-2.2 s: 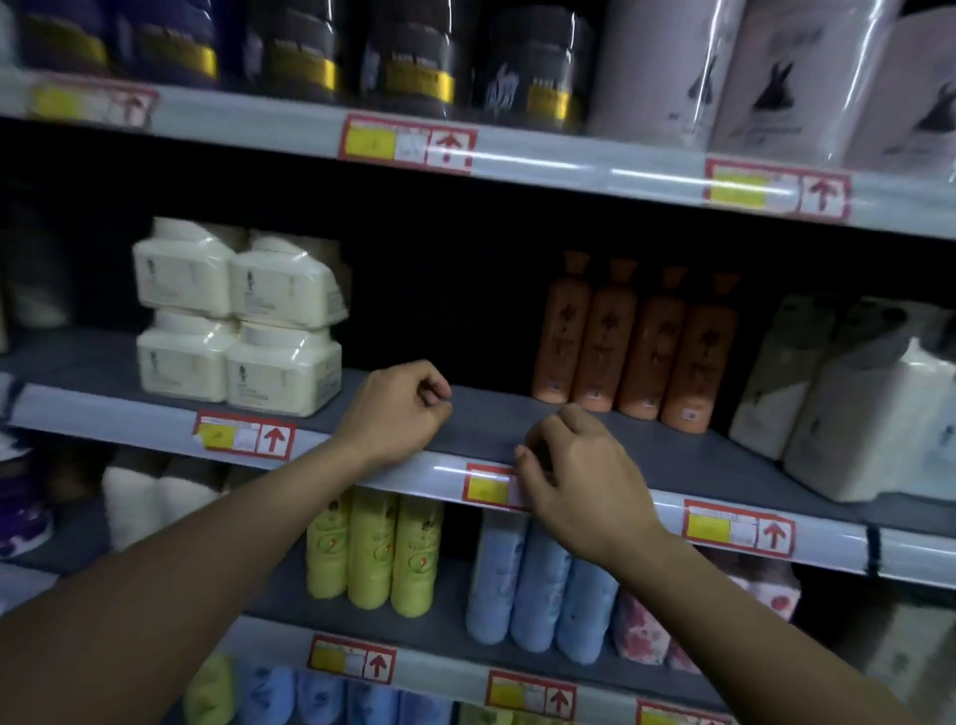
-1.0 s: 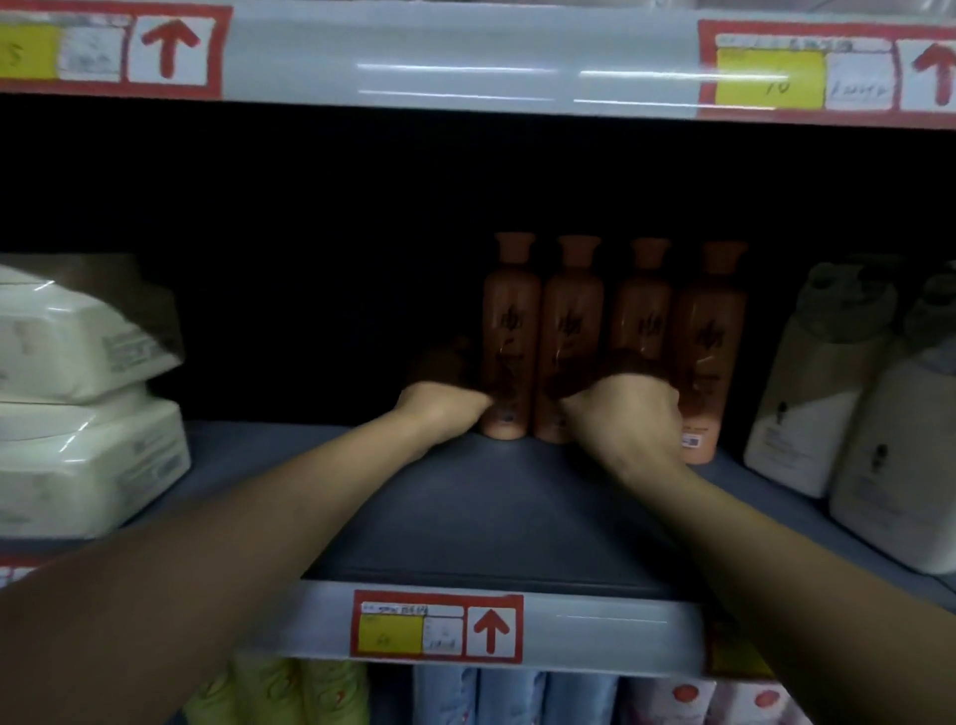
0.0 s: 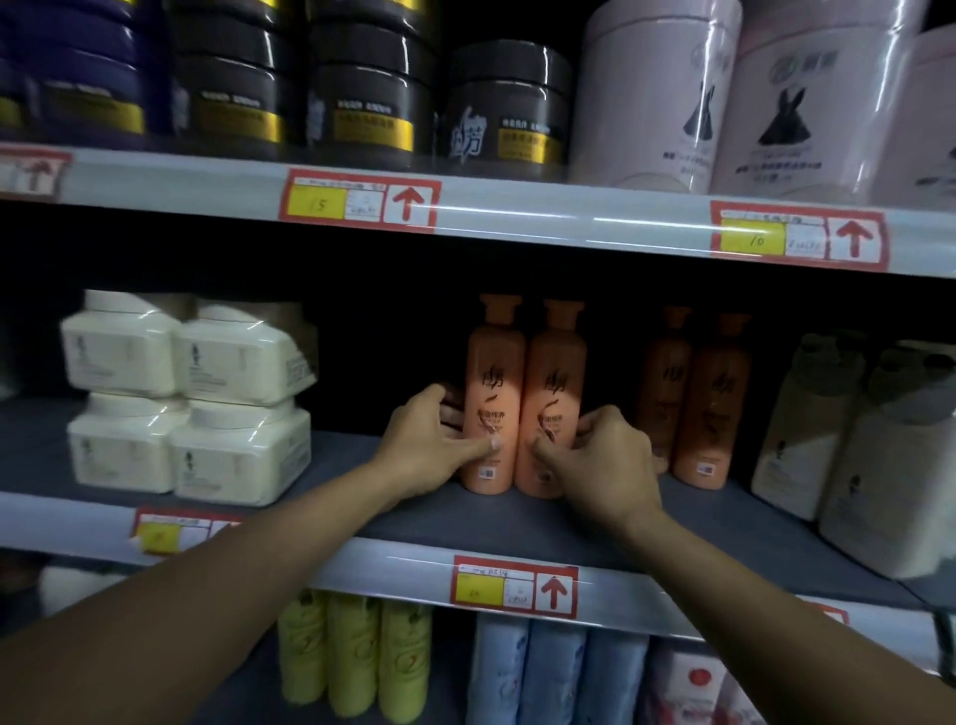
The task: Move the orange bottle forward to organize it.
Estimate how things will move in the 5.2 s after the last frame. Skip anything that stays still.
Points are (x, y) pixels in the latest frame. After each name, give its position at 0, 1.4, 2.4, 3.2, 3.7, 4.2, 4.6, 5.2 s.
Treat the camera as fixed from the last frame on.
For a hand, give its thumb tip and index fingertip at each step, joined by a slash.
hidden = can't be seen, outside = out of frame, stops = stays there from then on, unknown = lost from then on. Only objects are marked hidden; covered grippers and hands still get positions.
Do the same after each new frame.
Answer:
orange bottle: (491, 396) (446, 392) (445, 388) (445, 388) (445, 388) (445, 388) (445, 388) hidden
orange bottle: (551, 399) (503, 398) (508, 392) stops
orange bottle: (665, 389) (665, 389) (665, 389) (658, 385) (658, 405) (582, 436) (472, 424) (442, 410)
orange bottle: (714, 402) (714, 402) (714, 402) (717, 390) (725, 415) (661, 444) (544, 432) (512, 415)
left hand: (498, 447)/(469, 411) (444, 468)/(427, 407) (646, 492)/(630, 462) (663, 425)/(643, 405) (679, 442)/(630, 439) (609, 484)/(559, 425) (486, 478)/(444, 416) (454, 464)/(418, 411)
right hand: (523, 436)/(570, 429) (480, 459)/(513, 437) (732, 510)/(746, 484) (693, 442)/(710, 462) (694, 455)/(740, 447) (626, 511)/(670, 466) (513, 498)/(559, 454) (480, 486)/(524, 441)

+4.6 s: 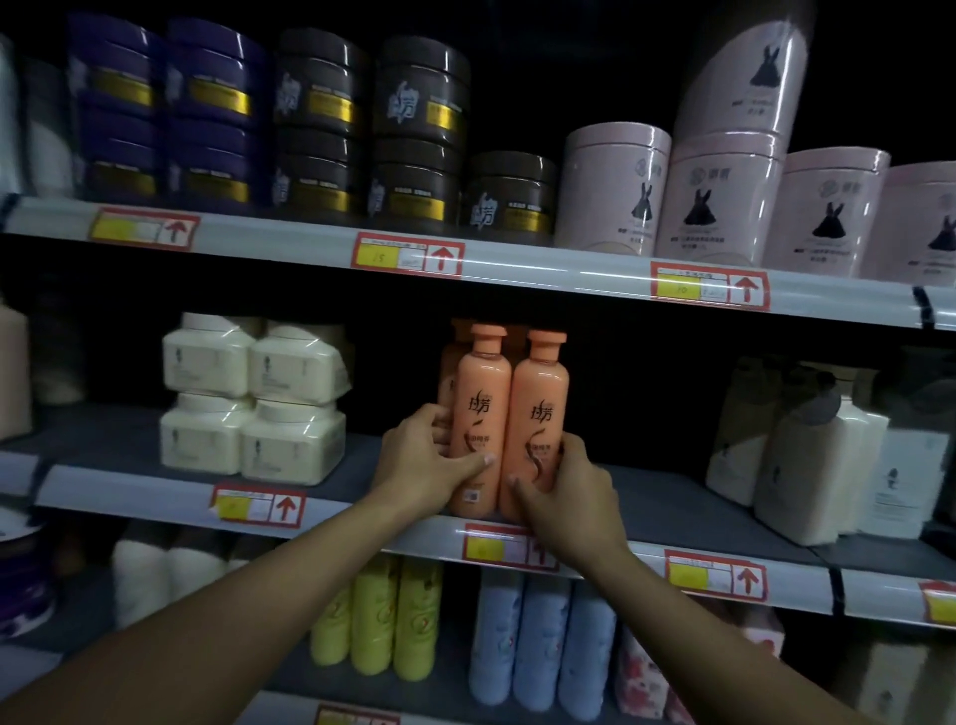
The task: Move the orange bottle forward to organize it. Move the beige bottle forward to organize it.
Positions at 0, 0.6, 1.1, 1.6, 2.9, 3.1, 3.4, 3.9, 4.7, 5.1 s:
orange bottle: (480, 420) (455, 410) (457, 412) (455, 412) stops
orange bottle: (535, 426) (510, 414) stops
beige pump bottle: (742, 431) (742, 431) (742, 431) (742, 431) (742, 431) (742, 431) (739, 426) (734, 431) (676, 444) (647, 427)
beige pump bottle: (810, 456) (810, 456) (810, 456) (810, 456) (810, 456) (812, 451) (809, 453) (798, 458) (748, 456) (710, 436)
left hand: (491, 459)/(458, 414) (466, 449)/(438, 409) (468, 451)/(437, 408) (450, 474)/(432, 426) (708, 475)/(684, 437) (737, 461)/(703, 450) (752, 461)/(716, 456) (748, 463)/(705, 454) (666, 482)/(639, 442) (643, 464)/(614, 430)
right hand: (511, 473)/(546, 443) (485, 467)/(520, 435) (484, 469)/(520, 437) (500, 500)/(512, 465) (795, 517)/(854, 487) (781, 496)/(843, 480) (780, 495)/(838, 485) (790, 501)/(826, 489) (729, 515)/(767, 486) (689, 487)/(727, 466)

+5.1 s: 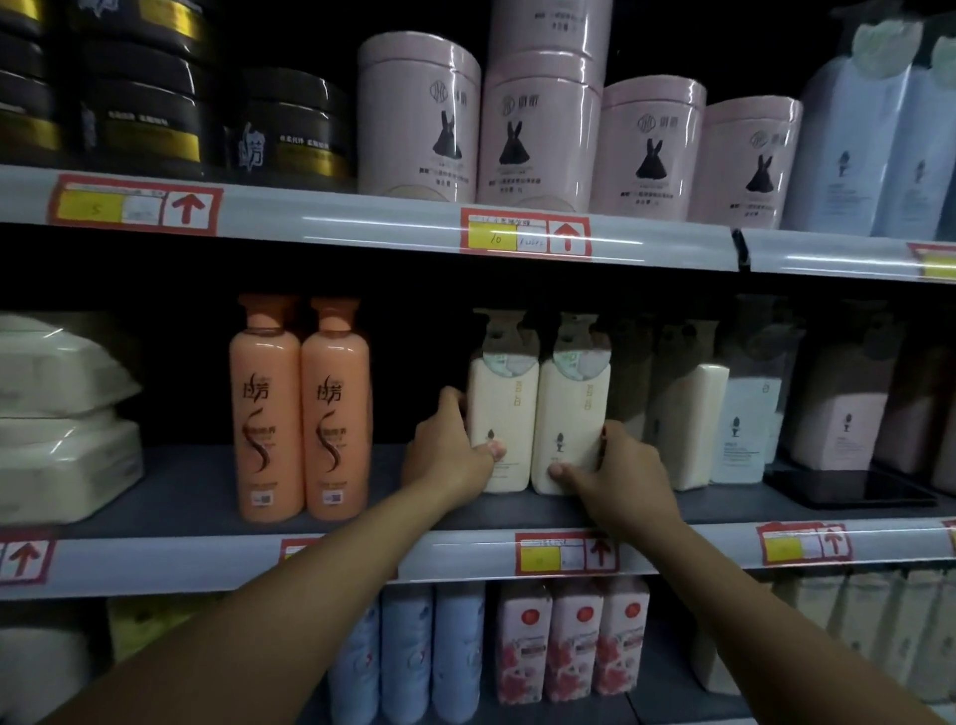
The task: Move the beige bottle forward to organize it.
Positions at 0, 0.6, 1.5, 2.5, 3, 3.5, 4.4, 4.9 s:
beige pump bottle: (502, 404) (487, 392) (485, 389) (485, 389) (485, 389) (485, 389) (485, 389) hidden
beige pump bottle: (571, 407) (548, 394) (545, 391) (545, 391) (545, 391) (545, 391) hidden hidden
beige pump bottle: (632, 381) (632, 381) (632, 381) (632, 381) (621, 388) (634, 392) (556, 416) (486, 410)
beige pump bottle: (689, 407) (689, 407) (689, 407) (689, 407) (696, 400) (699, 412) (656, 421) (568, 416)
left hand: (501, 443)/(471, 410) (486, 428)/(455, 416) (479, 455)/(453, 415) (619, 446)/(603, 411) (618, 417)/(613, 423) (635, 402)/(604, 406) (537, 439)/(522, 406) (469, 434)/(456, 385)
right hand: (547, 463)/(587, 436) (532, 449)/(568, 430) (564, 457)/(579, 446) (681, 493)/(710, 454) (662, 442)/(719, 429) (681, 443)/(714, 433) (657, 466)/(662, 442) (562, 466)/(576, 432)

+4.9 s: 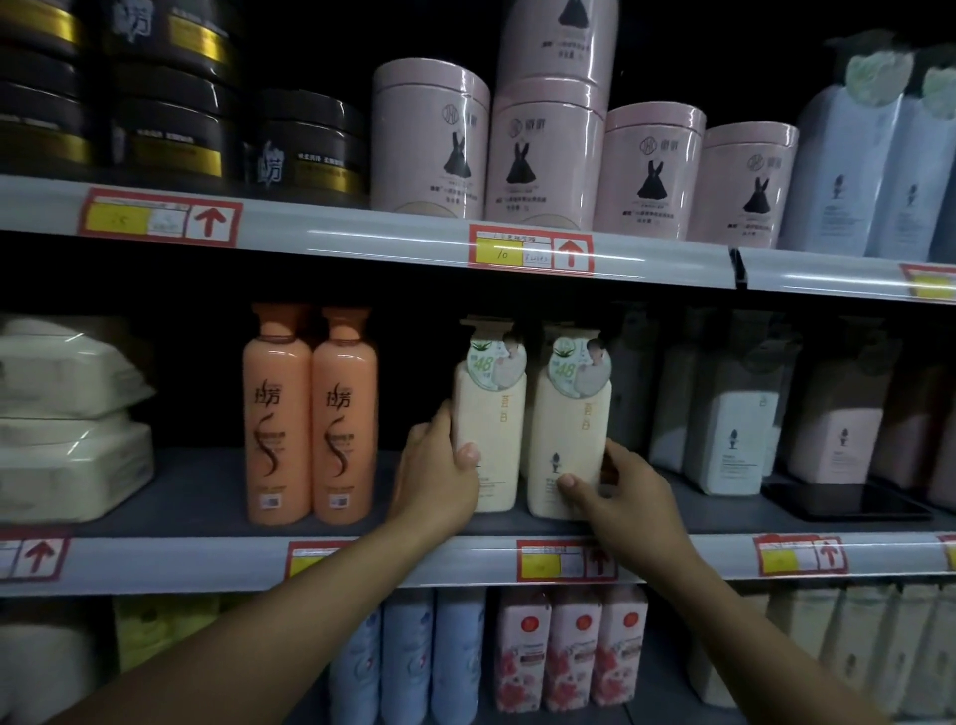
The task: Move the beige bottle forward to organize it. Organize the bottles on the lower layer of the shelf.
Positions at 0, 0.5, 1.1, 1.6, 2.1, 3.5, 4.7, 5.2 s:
white round-shouldered bottle: hidden hidden hidden hidden hidden (11, 647) (29, 632) (42, 633)
left hand: (471, 441)/(460, 393) (494, 445)/(460, 393) (487, 447)/(479, 405) (491, 445)/(478, 405) (469, 458)/(458, 413) outside outside outside
right hand: (563, 474)/(577, 440) (550, 473)/(570, 415) (558, 470)/(560, 432) (561, 476)/(571, 431) (566, 467)/(586, 434) outside outside/(65, 636) outside/(74, 641)

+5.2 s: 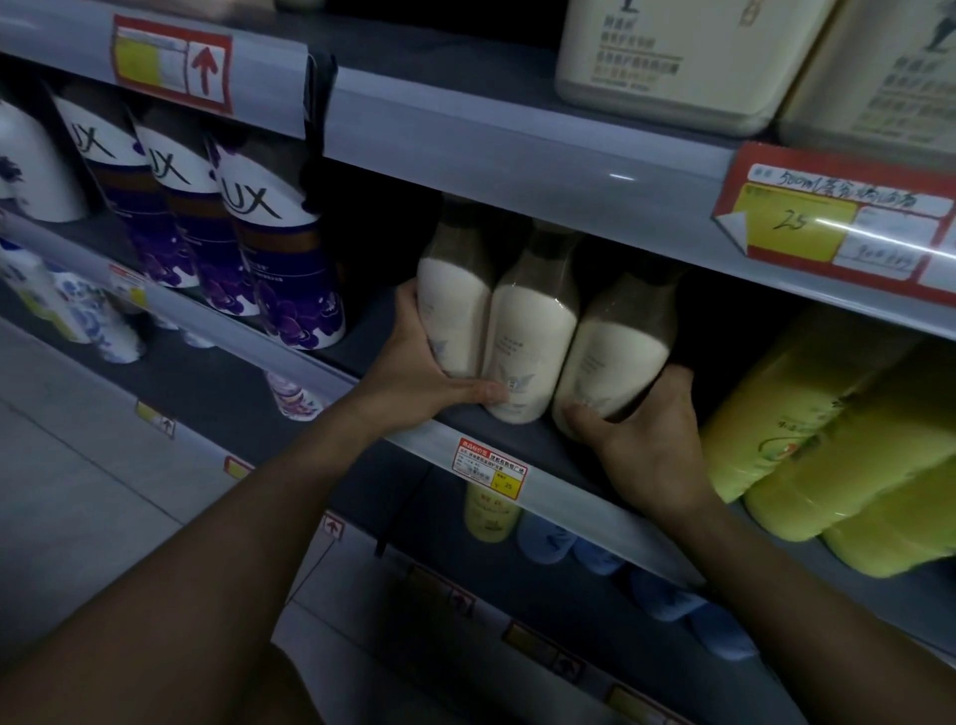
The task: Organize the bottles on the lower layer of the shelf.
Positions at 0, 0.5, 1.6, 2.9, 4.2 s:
yellow-green bottle: (904, 520) (904, 520) (904, 520) outside outside
left hand: (493, 395)/(439, 289) (494, 390)/(434, 285) (461, 388)/(402, 282) (813, 495)/(729, 382) (745, 461)/(736, 407)
right hand: (562, 400)/(631, 369) (541, 395)/(632, 363) (566, 433)/(644, 385) (936, 533)/outside (869, 519)/outside

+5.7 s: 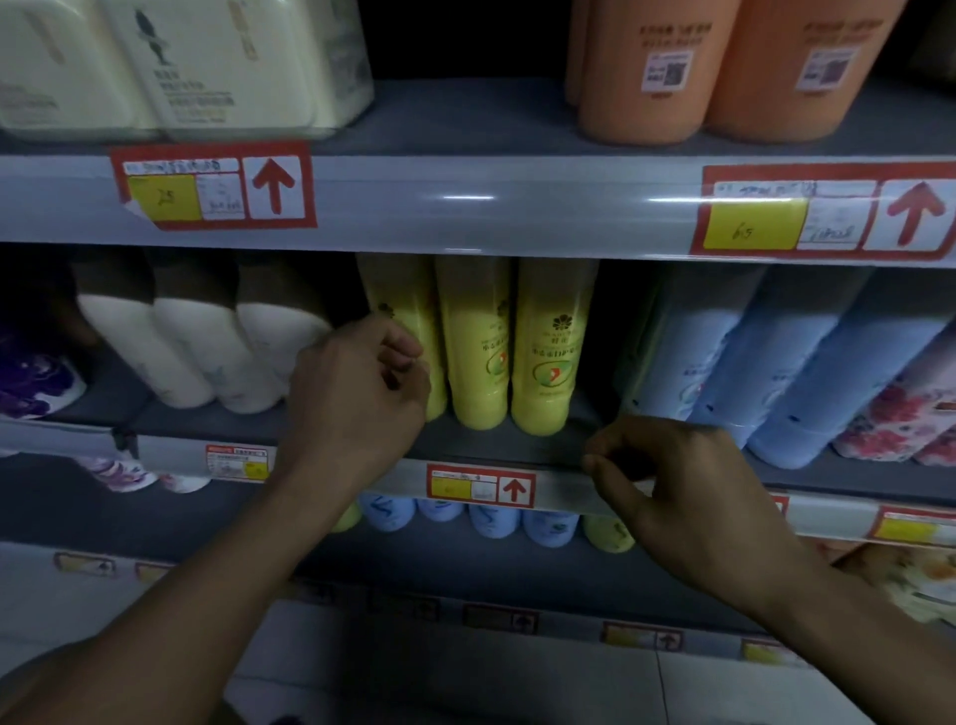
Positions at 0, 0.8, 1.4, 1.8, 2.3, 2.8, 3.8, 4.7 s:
left hand: (418, 361)/(420, 354) (373, 283)/(349, 292) (475, 284)/(441, 345) (439, 288)/(421, 335) (483, 313)/(450, 325) (659, 437)/(653, 392) (669, 423)/(635, 361) (660, 422)/(629, 361)
right hand: (595, 455)/(593, 466) (719, 411)/(719, 407) (671, 428)/(712, 408) (656, 426)/(700, 411) (696, 425)/(729, 409) (777, 435)/(815, 404) (746, 409)/(785, 406) (734, 408)/(778, 398)

